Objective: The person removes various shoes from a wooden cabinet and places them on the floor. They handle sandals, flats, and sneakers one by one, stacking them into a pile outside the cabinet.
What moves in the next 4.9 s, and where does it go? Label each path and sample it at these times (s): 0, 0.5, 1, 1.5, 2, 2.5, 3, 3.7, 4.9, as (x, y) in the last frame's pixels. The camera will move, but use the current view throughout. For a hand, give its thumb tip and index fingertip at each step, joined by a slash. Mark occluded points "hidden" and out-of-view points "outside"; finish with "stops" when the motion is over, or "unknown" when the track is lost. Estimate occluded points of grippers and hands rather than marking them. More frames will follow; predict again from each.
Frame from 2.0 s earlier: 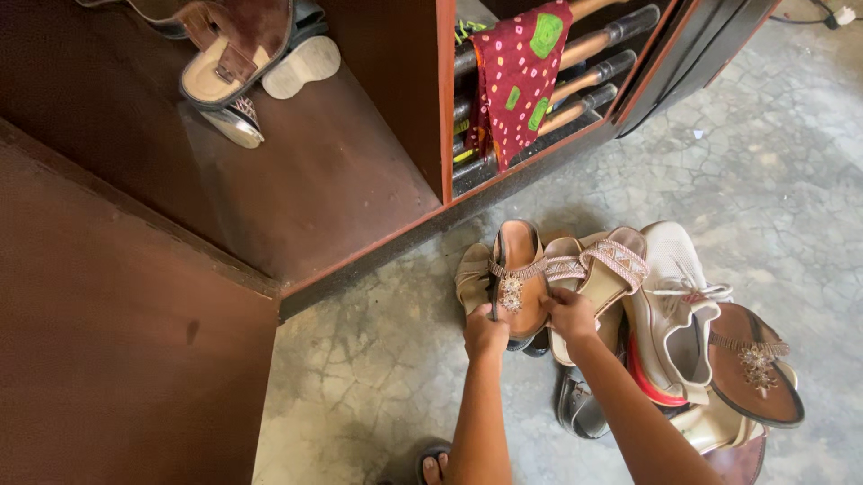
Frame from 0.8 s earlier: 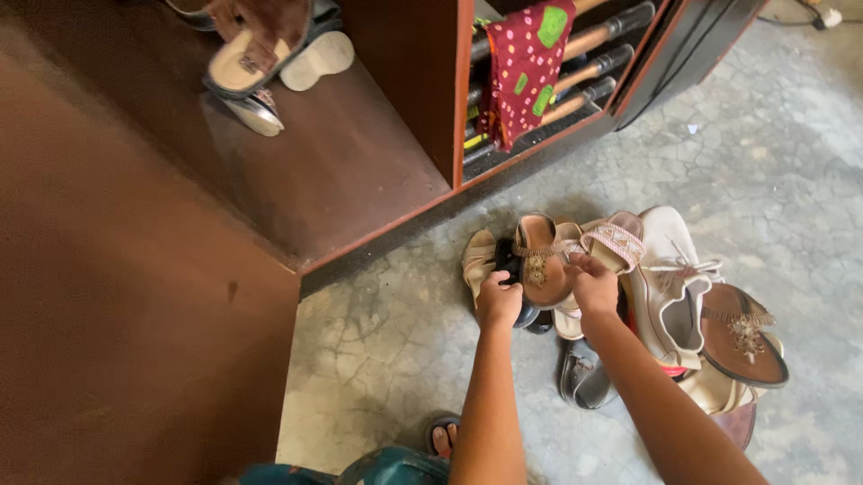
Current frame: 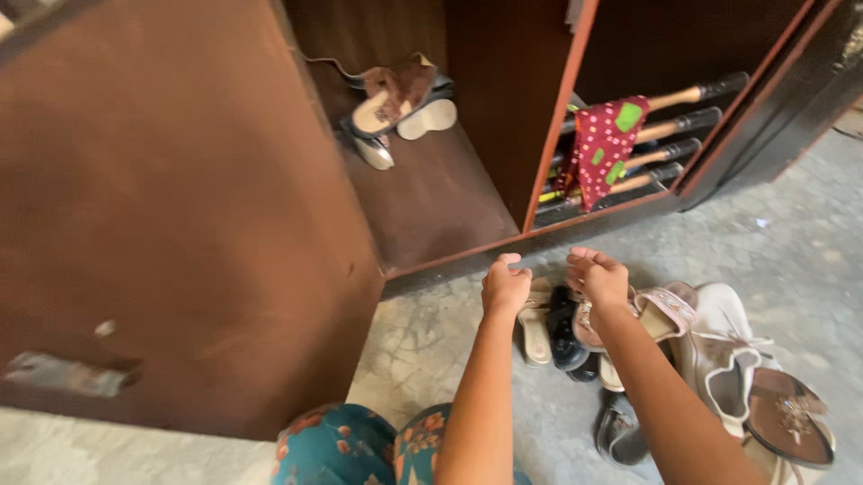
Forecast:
brown leather buckle sandal: (394, 97) (394, 97) (394, 97) (394, 97) (394, 97) (394, 97) (394, 97) (384, 104) (443, 173)
left hand: (526, 272)/(516, 258) (439, 243)/(435, 232) (414, 235)/(413, 224) (418, 211)/(412, 204) (405, 178)/(394, 172) (388, 145)/(361, 144) (368, 120)/(324, 123) (375, 124)/(371, 132) (434, 169)/(432, 175)
right hand: (577, 260)/(573, 252) (546, 242)/(536, 233) (496, 225)/(488, 220) (460, 201)/(453, 196) (426, 164)/(421, 161) (407, 155)/(405, 153) (409, 181)/(403, 181) (402, 188)/(396, 185) (463, 166)/(454, 174)

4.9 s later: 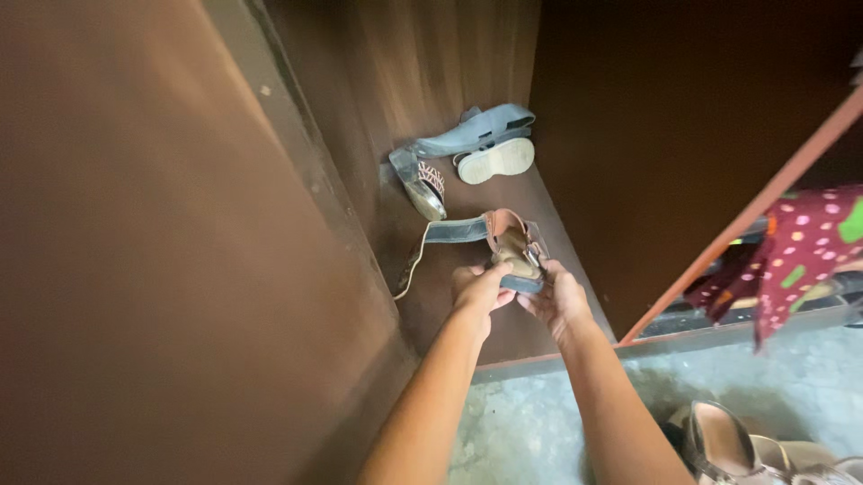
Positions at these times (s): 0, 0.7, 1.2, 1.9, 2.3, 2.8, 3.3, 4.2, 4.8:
brown leather buckle sandal: (514, 249) (552, 305) (586, 339) (691, 378) (816, 414) (844, 449) (784, 461) (750, 455) (757, 464)
left hand: (509, 264)/(504, 268) (538, 327)/(531, 328) (571, 379)/(561, 379) (667, 472)/(652, 458) outside outside outside outside outside
right hand: (546, 260)/(532, 265) (585, 333)/(564, 330) (629, 384)/(598, 374) (781, 470)/(720, 452) outside outside outside outside outside

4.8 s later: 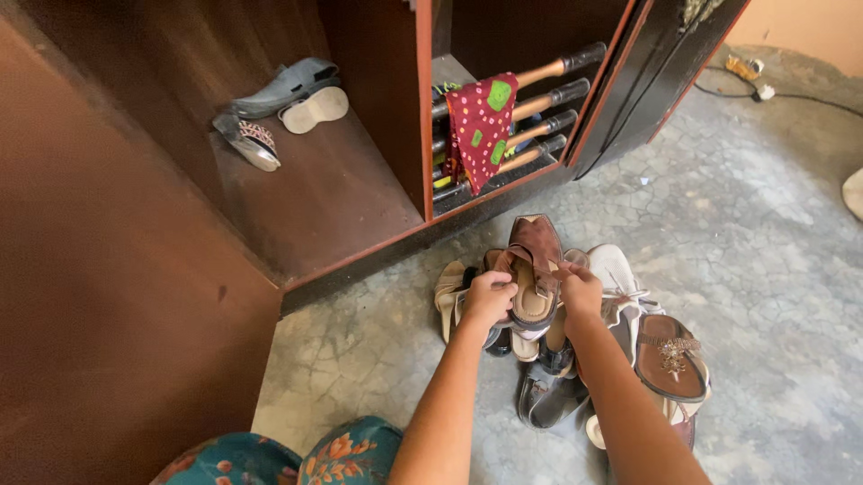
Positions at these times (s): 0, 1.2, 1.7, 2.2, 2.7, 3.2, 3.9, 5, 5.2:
silver slide with patterned strap: (247, 140) (247, 140) (247, 140) (247, 140) (247, 140) (247, 140) (228, 136) (260, 164) (270, 175)
left hand: (516, 286)/(511, 280) (311, 223)/(306, 207) (270, 203)/(265, 198) (261, 175)/(246, 180) (269, 156)/(247, 161) (263, 153)/(236, 154) (204, 127)/(224, 146) (232, 121)/(236, 155) (248, 142)/(265, 161)
right hand: (558, 275)/(558, 267) (381, 214)/(373, 204) (327, 200)/(321, 196) (329, 175)/(332, 167) (284, 159)/(286, 155) (278, 153)/(280, 151) (254, 110)/(257, 138) (274, 137)/(281, 164) (281, 156)/(294, 181)

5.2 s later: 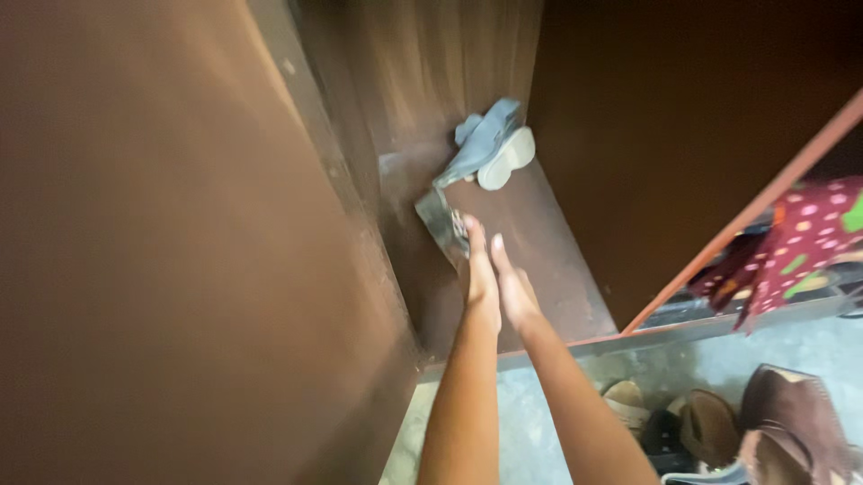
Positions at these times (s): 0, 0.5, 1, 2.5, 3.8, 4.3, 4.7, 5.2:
silver slide with patterned strap: (446, 226) (492, 284) (476, 295) (496, 317) (709, 451) outside outside outside
left hand: (470, 220)/(465, 230) (471, 307)/(472, 326) (452, 339)/(472, 349) (523, 388)/(516, 378) (637, 444)/(605, 421) (773, 475)/(715, 438) outside outside
right hand: (497, 240)/(488, 257) (534, 346)/(521, 348) (497, 377)/(497, 368) (546, 394)/(553, 374) outside outside outside outside

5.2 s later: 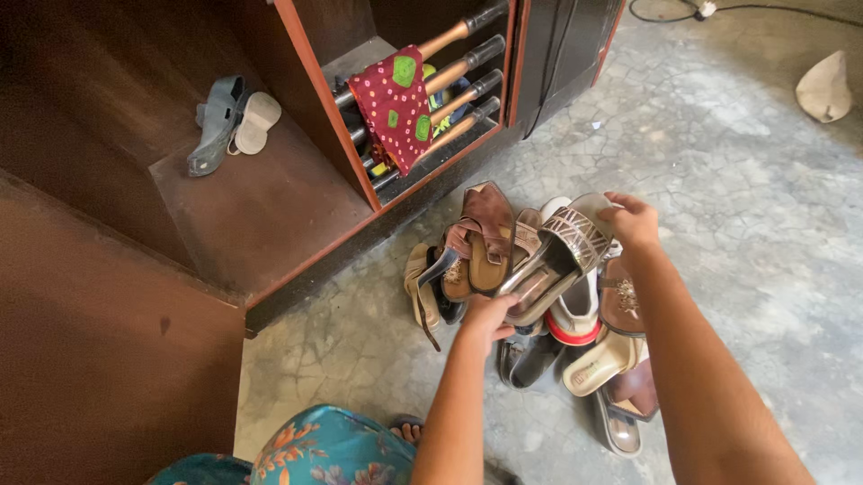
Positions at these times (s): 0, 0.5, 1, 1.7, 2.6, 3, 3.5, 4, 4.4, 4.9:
silver slide with patterned strap: (560, 259) (534, 254) stops
gray leather sandal: (216, 125) (216, 125) (216, 125) (216, 125) (216, 125) (216, 125) (216, 125) (216, 125) (216, 125) (186, 139)
left hand: (515, 296)/(512, 301) (514, 288)/(511, 292) (492, 269)/(490, 266) (395, 248)/(395, 242) (235, 254)/(255, 255) (197, 217)/(216, 219) (212, 197)/(220, 202) (195, 167)/(168, 171) (162, 142)/(106, 144) (158, 156)/(138, 150)
right hand: (603, 215)/(606, 197) (577, 198)/(576, 183) (555, 201)/(546, 193) (461, 205)/(453, 201) (306, 229)/(299, 224) (287, 196)/(274, 195) (257, 184)/(245, 184) (223, 166)/(221, 169) (213, 164)/(216, 172) (229, 167)/(227, 170)

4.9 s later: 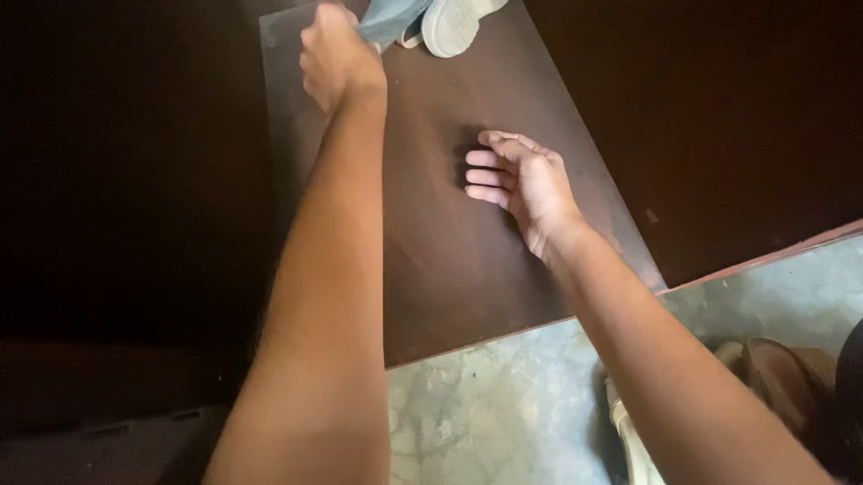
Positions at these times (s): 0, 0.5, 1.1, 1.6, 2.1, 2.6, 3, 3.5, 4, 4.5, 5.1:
gray leather sandal: (388, 19) (430, 23) (470, 170) (492, 222) (519, 308) (613, 367) (689, 397) outside outside outside outside
left hand: (366, 48)/(342, 25) (442, 106)/(422, 82) (511, 314)/(485, 287) (555, 415)/(528, 365) (546, 413)/(448, 344) outside/(585, 455) outside outside outside outside outside
right hand: (501, 143)/(481, 137) (522, 127)/(501, 127) (516, 247)/(509, 240) (538, 314)/(523, 310) outside/(608, 469) outside outside outside outside outside outside

